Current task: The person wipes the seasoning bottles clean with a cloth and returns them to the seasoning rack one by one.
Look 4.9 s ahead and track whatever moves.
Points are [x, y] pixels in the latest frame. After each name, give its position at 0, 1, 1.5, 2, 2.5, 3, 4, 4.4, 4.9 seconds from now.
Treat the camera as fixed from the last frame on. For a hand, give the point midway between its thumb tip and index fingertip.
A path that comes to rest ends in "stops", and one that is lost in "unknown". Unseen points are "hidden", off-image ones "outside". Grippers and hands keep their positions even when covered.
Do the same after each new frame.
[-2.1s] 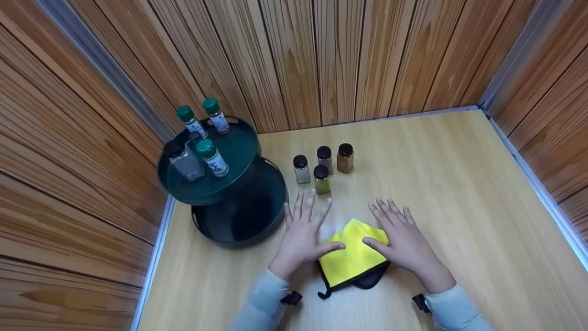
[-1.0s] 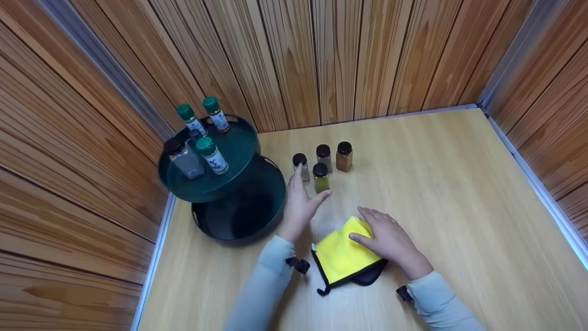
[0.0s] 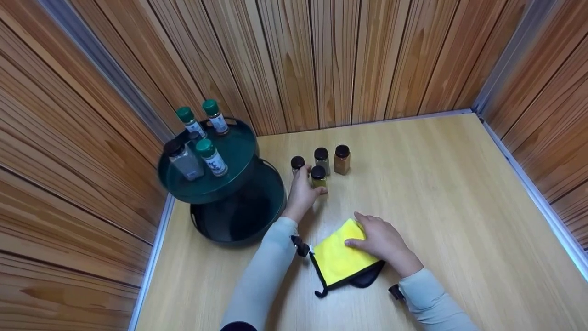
black-capped bottle of yellow-green seasoning: [319, 180] [318, 181] [317, 183] [317, 184] [318, 188] [327, 201] [343, 223] [342, 223] hidden
yellow cloth with black trim: [346, 256] [349, 261] [353, 252] [363, 236] [380, 209] [395, 198] [385, 199] [370, 204] [350, 210]
left hand: [322, 178] [325, 181] [325, 184] [325, 185] [325, 188] [334, 201] [351, 223] [352, 223] [343, 220]
right hand: [356, 228] [360, 243] [363, 240] [377, 226] [396, 202] [412, 189] [395, 196] [377, 203] [340, 218]

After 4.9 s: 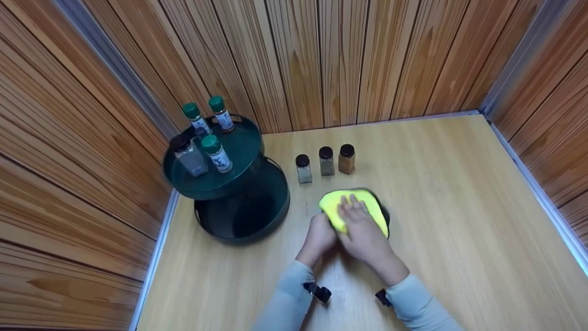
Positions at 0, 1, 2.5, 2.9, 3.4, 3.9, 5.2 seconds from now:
yellow cloth with black trim: [354, 210] [346, 207] [347, 216] [360, 217] [367, 216] [364, 226] [362, 229]
right hand: [344, 217] [342, 221] [357, 222] [369, 216] [381, 207] [374, 217] [372, 221]

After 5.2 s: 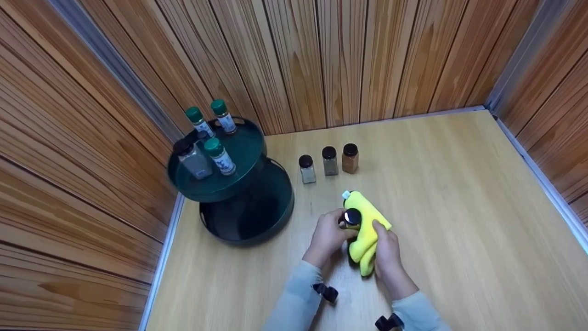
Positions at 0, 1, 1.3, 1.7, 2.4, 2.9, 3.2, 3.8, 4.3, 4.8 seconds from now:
yellow cloth with black trim: [367, 229] [384, 219] [385, 220] [384, 218] [379, 210] [364, 219] [367, 219] [365, 223] [365, 222] [366, 213]
right hand: [376, 221] [399, 212] [400, 211] [400, 210] [396, 201] [373, 214] [376, 211] [377, 214] [377, 214] [380, 207]

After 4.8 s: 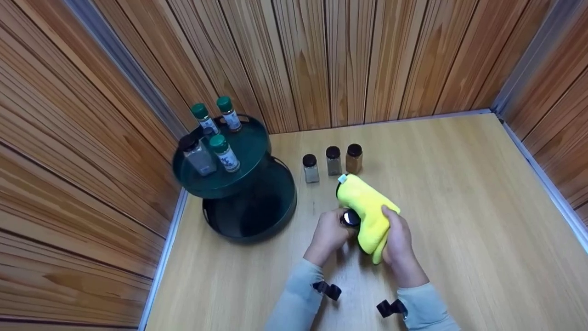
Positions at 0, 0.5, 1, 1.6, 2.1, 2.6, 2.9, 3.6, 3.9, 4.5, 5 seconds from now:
yellow cloth with black trim: [368, 213] [366, 222] [376, 214] [388, 211] [388, 210] [384, 211] [373, 212] [368, 221] [366, 214] stops
right hand: [384, 207] [380, 213] [392, 206] [403, 205] [403, 208] [394, 209] [384, 209] [376, 214] [376, 209] stops

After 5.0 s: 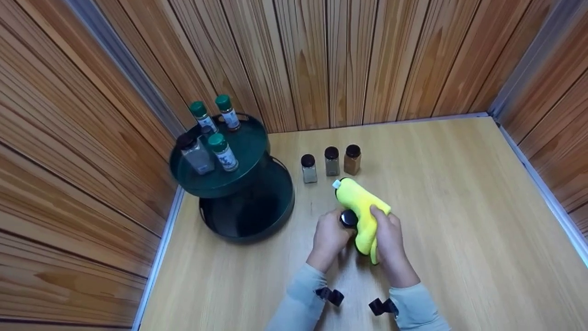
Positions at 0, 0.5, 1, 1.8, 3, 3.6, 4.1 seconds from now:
yellow cloth with black trim: [365, 214] [366, 216] [366, 220] [370, 223] [369, 227] [378, 215] [367, 220]
right hand: [374, 209] [376, 210] [374, 214] [380, 217] [378, 217] [389, 208] [375, 214]

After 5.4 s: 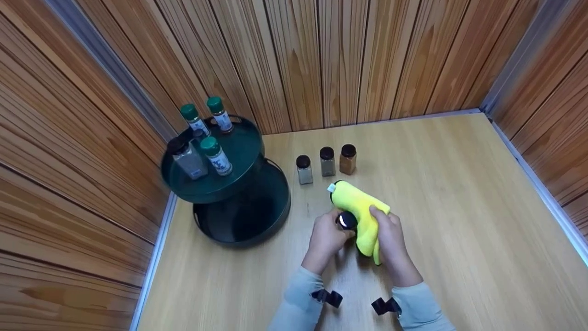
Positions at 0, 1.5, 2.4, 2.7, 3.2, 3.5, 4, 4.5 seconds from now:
black-capped bottle of yellow-green seasoning: [346, 222] [346, 223] [343, 219] [339, 214] [340, 211] stops
yellow cloth with black trim: [364, 216] [361, 227] [364, 225] [363, 221] [363, 228] [371, 219] [362, 225] [371, 221]
left hand: [354, 225] [354, 225] [354, 219] [350, 214] [347, 208] stops
right hand: [372, 211] [370, 219] [371, 219] [375, 210] [377, 210] [387, 207] [376, 208] [388, 207]

